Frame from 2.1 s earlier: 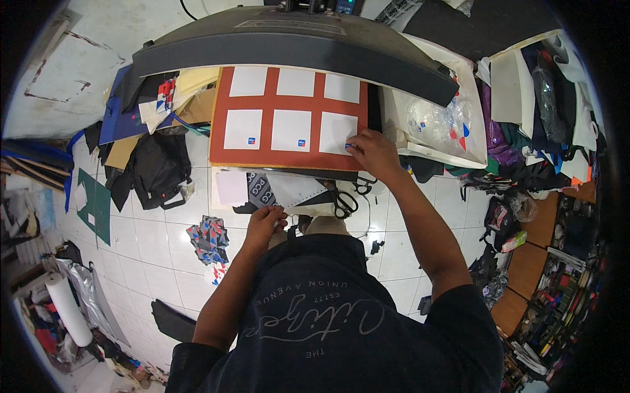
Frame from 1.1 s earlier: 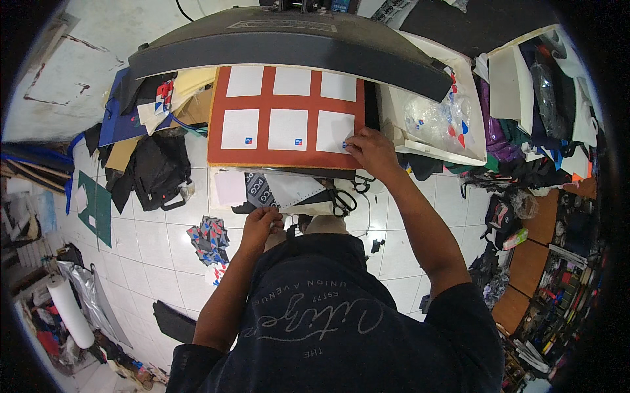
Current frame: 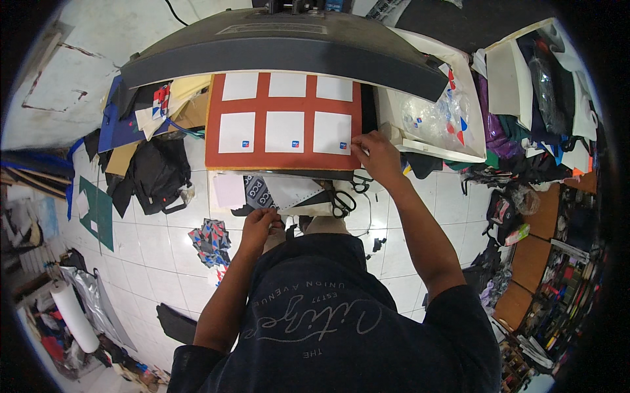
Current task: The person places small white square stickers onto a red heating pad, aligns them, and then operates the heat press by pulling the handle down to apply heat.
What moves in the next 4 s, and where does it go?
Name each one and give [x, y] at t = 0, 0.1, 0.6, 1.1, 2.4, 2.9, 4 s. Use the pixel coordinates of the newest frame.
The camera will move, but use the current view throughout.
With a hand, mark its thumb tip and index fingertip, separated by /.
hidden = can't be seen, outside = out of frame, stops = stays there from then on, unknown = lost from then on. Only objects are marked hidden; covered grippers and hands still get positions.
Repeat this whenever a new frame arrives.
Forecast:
left hand: [273, 212]/[276, 212] [273, 211]/[276, 212] [272, 212]/[275, 212] [273, 211]/[275, 213] [259, 215]/[261, 215] [256, 215]/[258, 216] [255, 218]/[257, 219]

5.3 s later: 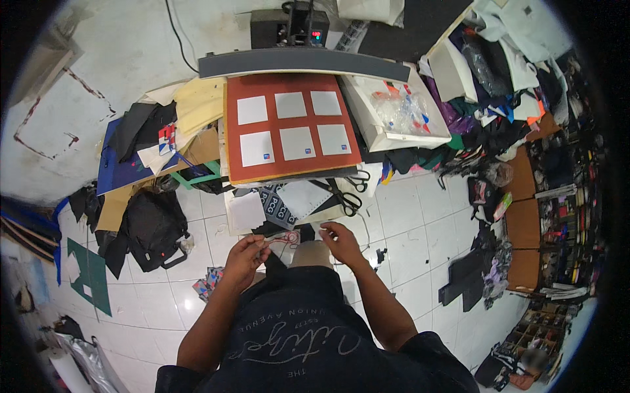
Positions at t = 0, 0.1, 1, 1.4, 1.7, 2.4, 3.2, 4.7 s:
small blue logo sticker: hidden hidden [243, 230] [260, 203] [277, 197] [275, 199] [264, 126] [269, 123]
left hand: [259, 242]/[262, 239] [253, 246]/[257, 241] [236, 235]/[241, 230] [255, 211]/[260, 209] [274, 201]/[277, 204] [270, 201]/[275, 204] [236, 206]/[239, 209] [228, 239]/[230, 244]
right hand: [321, 234]/[323, 228] [306, 231]/[307, 223] [249, 229]/[248, 225] [273, 206]/[268, 200] [284, 191]/[281, 187] [278, 192]/[277, 188] [266, 123]/[269, 123] [271, 115]/[276, 114]

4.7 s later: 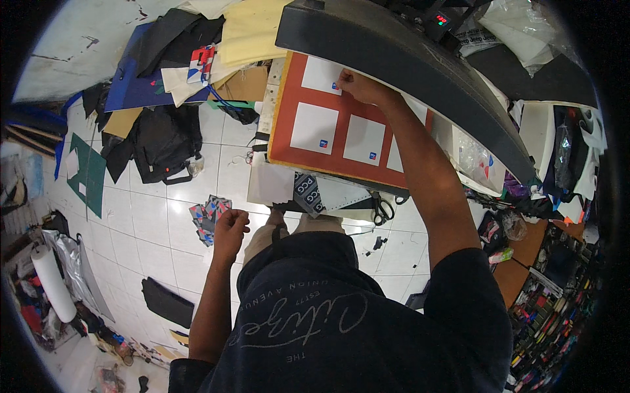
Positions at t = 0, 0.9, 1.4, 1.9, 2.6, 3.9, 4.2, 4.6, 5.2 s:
right hand: [342, 79]/[347, 78] [341, 80]/[346, 80] [338, 81]/[348, 79] [339, 81]/[349, 74] [338, 83]/[343, 80] [337, 87]/[342, 85] [336, 86]/[340, 85] [336, 88]/[340, 86] [354, 76]/[359, 71]

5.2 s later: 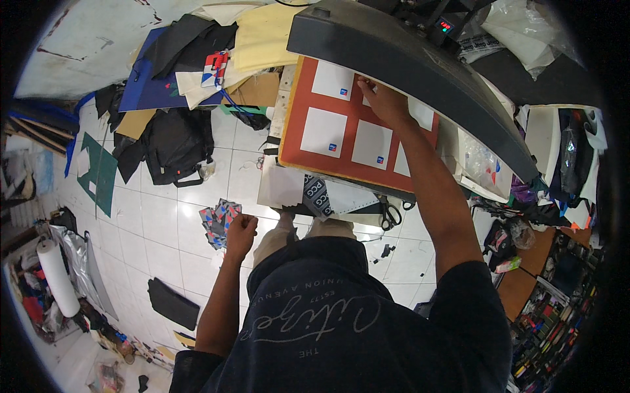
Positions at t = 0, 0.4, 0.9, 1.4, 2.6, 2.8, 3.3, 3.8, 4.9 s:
small blue logo sticker: hidden hidden hidden [353, 185] [358, 187] [355, 190] [379, 141] [394, 105] hidden
left hand: [256, 219]/[254, 221] [278, 199]/[286, 190] [322, 192]/[324, 182] [345, 190]/[343, 184] [347, 190]/[348, 187] [346, 195]/[345, 191] [344, 202]/[339, 195] [290, 217]/[285, 211] [268, 248]/[264, 249]
right hand: [362, 82]/[367, 77] [310, 200]/[309, 188] [333, 206]/[332, 196] [360, 186]/[353, 182] [375, 186]/[371, 178] [366, 195]/[365, 185] [357, 200]/[360, 194] [400, 99]/[406, 97] unknown

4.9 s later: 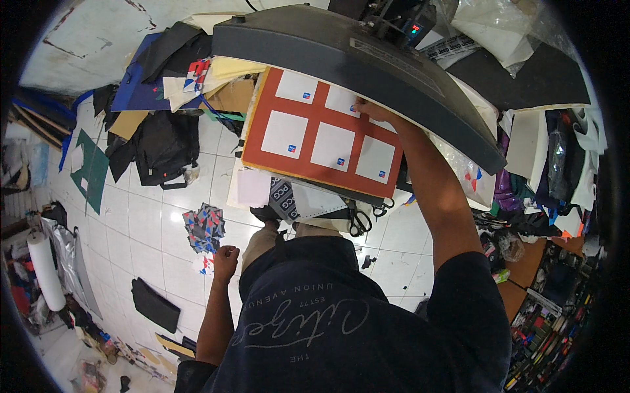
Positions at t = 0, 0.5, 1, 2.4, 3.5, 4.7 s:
left hand: [238, 250]/[235, 250] [238, 252]/[235, 252] [238, 253]/[235, 254] [236, 254]/[234, 254] [259, 290]/[257, 287] [364, 251]/[358, 249]

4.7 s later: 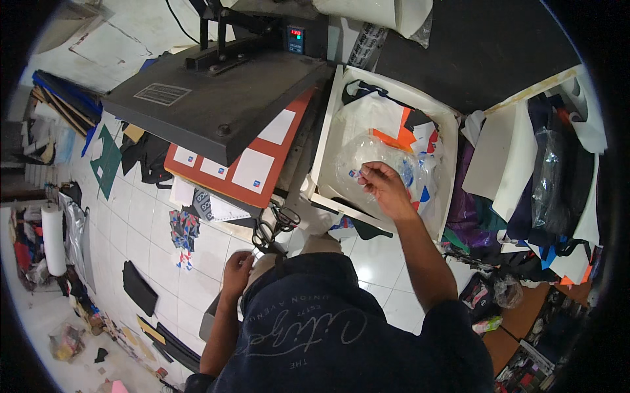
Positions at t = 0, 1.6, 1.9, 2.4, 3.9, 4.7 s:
small blue logo sticker: [354, 174] [274, 181] [289, 133] [300, 133] [296, 134] [292, 134]
left hand: [253, 258]/[252, 256] [253, 218]/[255, 218] [213, 231]/[214, 230] [191, 255]/[192, 257] [189, 247]/[189, 248] [191, 247]/[192, 247]
right hand: [365, 172]/[362, 170] [277, 193]/[279, 192] [293, 134]/[298, 134] [300, 129]/[308, 128] [296, 130]/[305, 130] [292, 130]/[302, 128]

